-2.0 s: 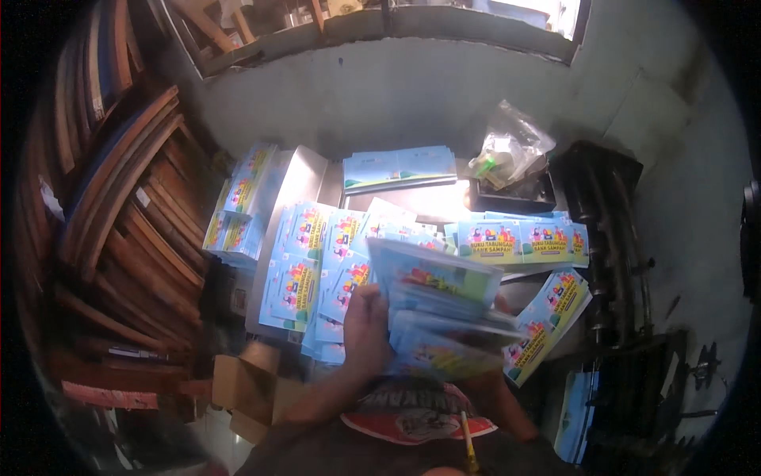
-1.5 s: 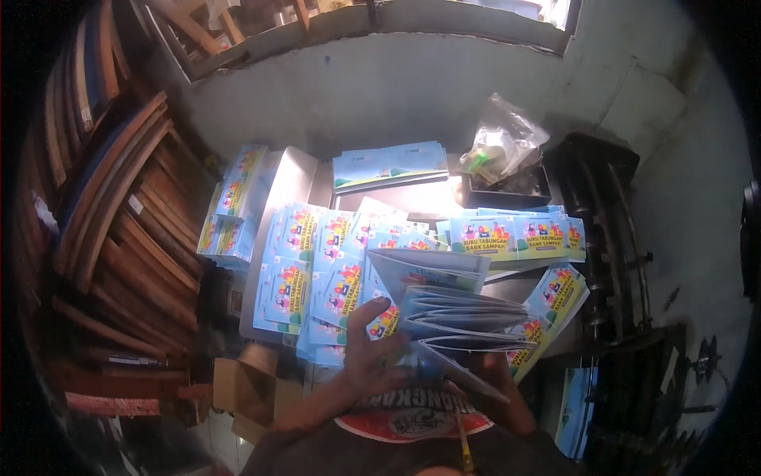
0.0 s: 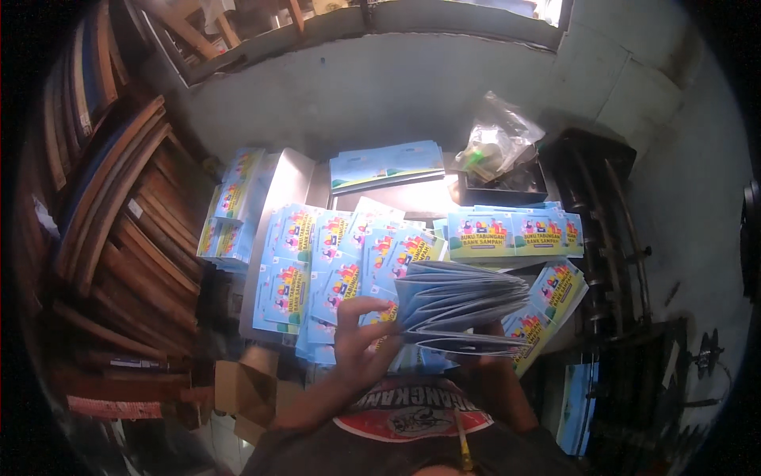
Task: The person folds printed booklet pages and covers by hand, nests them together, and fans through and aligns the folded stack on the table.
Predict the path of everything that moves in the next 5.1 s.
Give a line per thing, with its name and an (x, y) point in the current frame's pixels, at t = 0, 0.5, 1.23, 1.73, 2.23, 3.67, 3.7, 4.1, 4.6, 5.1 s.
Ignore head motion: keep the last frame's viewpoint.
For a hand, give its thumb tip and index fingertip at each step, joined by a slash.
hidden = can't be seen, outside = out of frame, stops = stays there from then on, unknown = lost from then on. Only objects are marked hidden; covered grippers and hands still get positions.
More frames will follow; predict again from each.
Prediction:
stack of folded blue booklets: (459, 307) (461, 304) (456, 309) (457, 307) (457, 297) (426, 301) (421, 301) (395, 294) (384, 293) (372, 279)
left hand: (398, 338)/(394, 326) (300, 281)/(270, 266) (385, 296)/(379, 285) (407, 348)/(401, 336) (229, 267)/(189, 268) (340, 270)/(314, 265) (338, 267)/(314, 265) (337, 248)/(325, 260) (369, 278)/(362, 265) (357, 293)/(366, 254)
right hand: (440, 360)/(462, 302) (447, 361)/(454, 320) (451, 350)/(456, 310) (446, 342)/(449, 305) (450, 347)/(449, 308) (436, 307)/(457, 294) (430, 307)/(451, 295) (416, 300)/(437, 282) (412, 302)/(430, 281) (370, 328)/(412, 292)

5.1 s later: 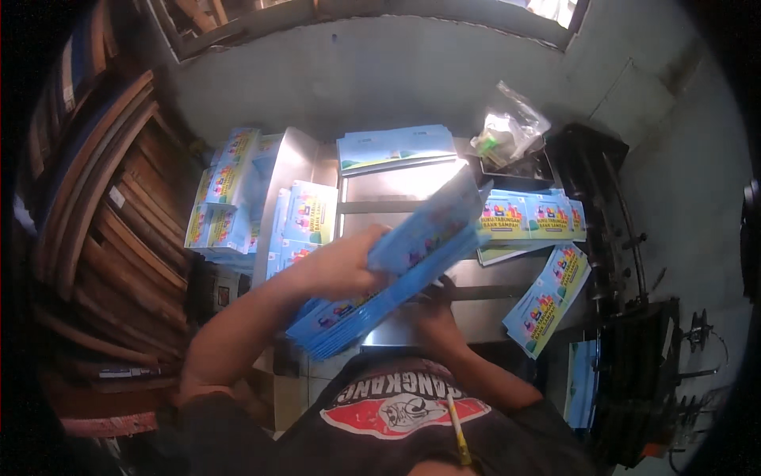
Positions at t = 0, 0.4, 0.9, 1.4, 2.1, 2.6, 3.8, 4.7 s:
stack of folded blue booklets: (398, 264) (405, 301) (412, 317) (400, 315) (405, 314) (410, 311) stops
left hand: (395, 279)/(395, 237) (399, 313)/(392, 266) (386, 312)/(381, 285) (277, 296)/(320, 278) (291, 299)/(323, 278) (337, 294)/(342, 283) (303, 270)/(349, 277) (320, 269)/(352, 277)
right hand: (395, 315)/(431, 276) (506, 276)/(506, 270) (499, 256)/(455, 259) (509, 279)/(474, 274) (521, 301)/(489, 274) (485, 281)/(481, 264) (472, 279)/(472, 274) (432, 295)/(429, 291)

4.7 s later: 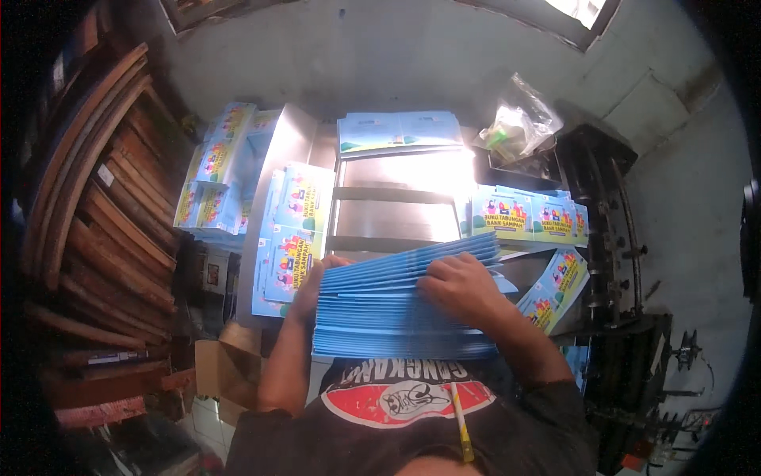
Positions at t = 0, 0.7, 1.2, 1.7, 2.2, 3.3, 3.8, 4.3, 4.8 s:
stack of folded blue booklets: (404, 303) (402, 302) (409, 303) (408, 318) (407, 315) (405, 288) (411, 285) (407, 308) (404, 299)
left hand: (315, 257)/(349, 266) (317, 256)/(350, 265) (323, 257)/(349, 268) (321, 271)/(330, 255) (298, 282)/(335, 269) (323, 262)/(331, 252) (324, 260)/(330, 256) (310, 270)/(312, 254) (294, 268)/(327, 259)
right hand: (432, 293)/(430, 289) (454, 274)/(453, 272) (576, 210)/(578, 201) (416, 276)/(415, 268) (518, 287)/(482, 267) (462, 314)/(457, 303) (497, 302)/(502, 297) (466, 262)/(462, 256) (520, 267)/(483, 249)

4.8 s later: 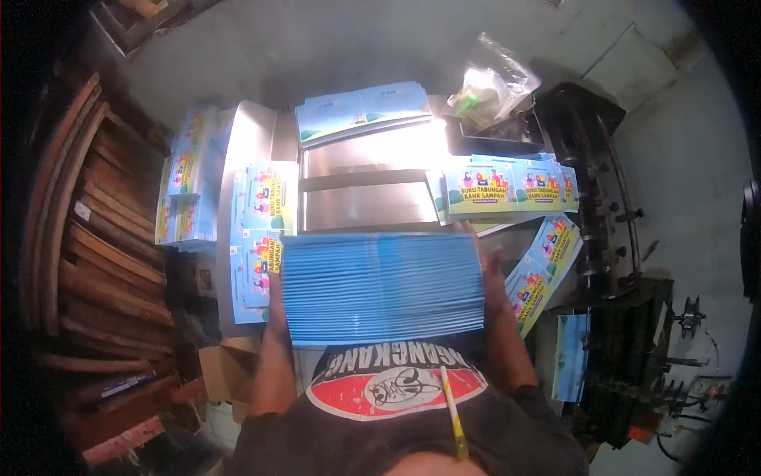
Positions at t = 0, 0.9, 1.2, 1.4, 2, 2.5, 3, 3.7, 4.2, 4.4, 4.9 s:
stack of folded blue booklets: (383, 289) (381, 303) (380, 287) (377, 292) (377, 281) (371, 253) (370, 258) (367, 257) stops
left hand: (268, 272)/(300, 256) (264, 302)/(287, 268) (259, 274)/(291, 253) (262, 286)/(292, 265) (327, 341)/(303, 298) (324, 308)/(308, 285) (327, 308)/(303, 280) (327, 305)/(306, 278) stops
right hand: (504, 243)/(463, 225) (498, 296)/(463, 255) (495, 248)/(458, 234) (490, 266)/(464, 241) (439, 300)/(460, 238) (477, 257)/(476, 228) (429, 280)/(429, 274) (422, 296)/(416, 289) (424, 295)/(420, 286) (415, 291)/(413, 284) (408, 289)/(408, 279)

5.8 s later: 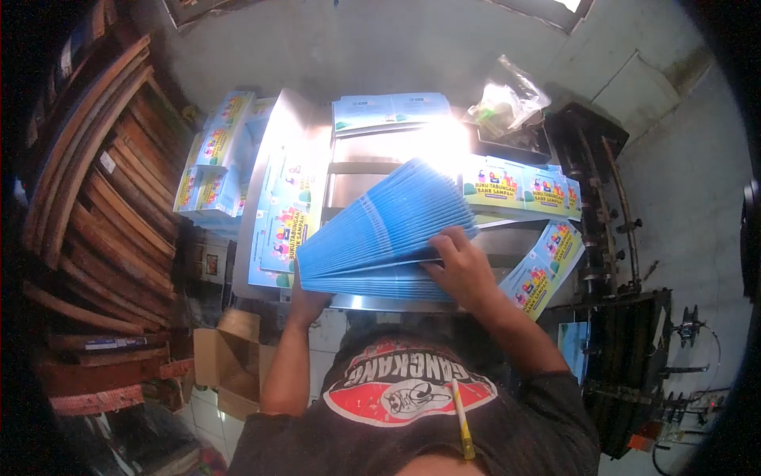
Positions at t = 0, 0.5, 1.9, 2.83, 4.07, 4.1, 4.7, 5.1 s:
stack of folded blue booklets: (388, 236) (388, 232) (398, 268) (394, 265) (389, 264) (389, 263) (395, 269) (391, 264)
blue and yellow printed booklet: (386, 263) (401, 258) (476, 152) stops
left hand: (341, 282)/(316, 253) (333, 285)/(312, 260) (324, 303)/(320, 282) stops
right hand: (428, 265)/(436, 247) (442, 268)/(440, 253) (428, 230)/(430, 225) (431, 228)/(437, 223) (401, 236)/(415, 236) (400, 234)/(414, 235) (459, 191)/(463, 200) (423, 228)/(417, 217)

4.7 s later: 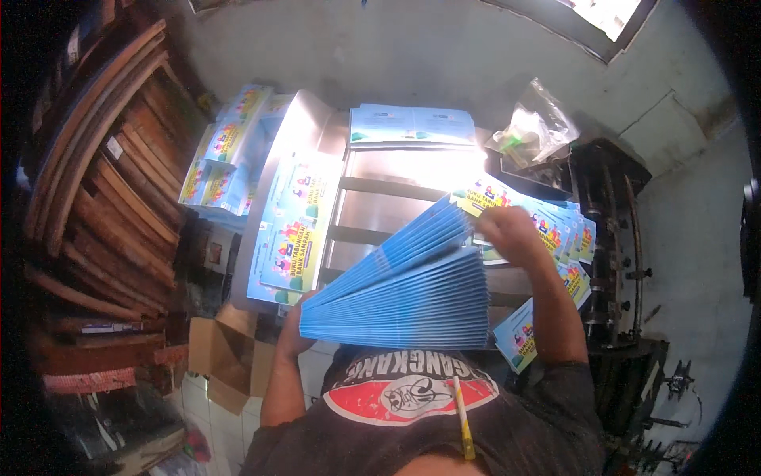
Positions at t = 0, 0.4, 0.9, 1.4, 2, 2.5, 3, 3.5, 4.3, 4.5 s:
stack of folded blue booklets: (404, 286) (403, 286) (399, 286) (400, 289) (400, 292) (401, 291) (405, 286) (401, 286) (398, 270) (396, 269)
blue and yellow printed booklet: hidden hidden hidden hidden hidden (397, 267) (511, 199) (505, 223) (506, 244) (506, 244)
right hand: (480, 222)/(482, 231) (441, 259)/(436, 246) (426, 255)/(427, 243) (426, 247)/(425, 243) (426, 251)/(412, 245) (419, 263)/(422, 256) (548, 195)/(544, 189) (522, 220)/(526, 211) (420, 345)/(425, 321) (406, 341)/(414, 316)

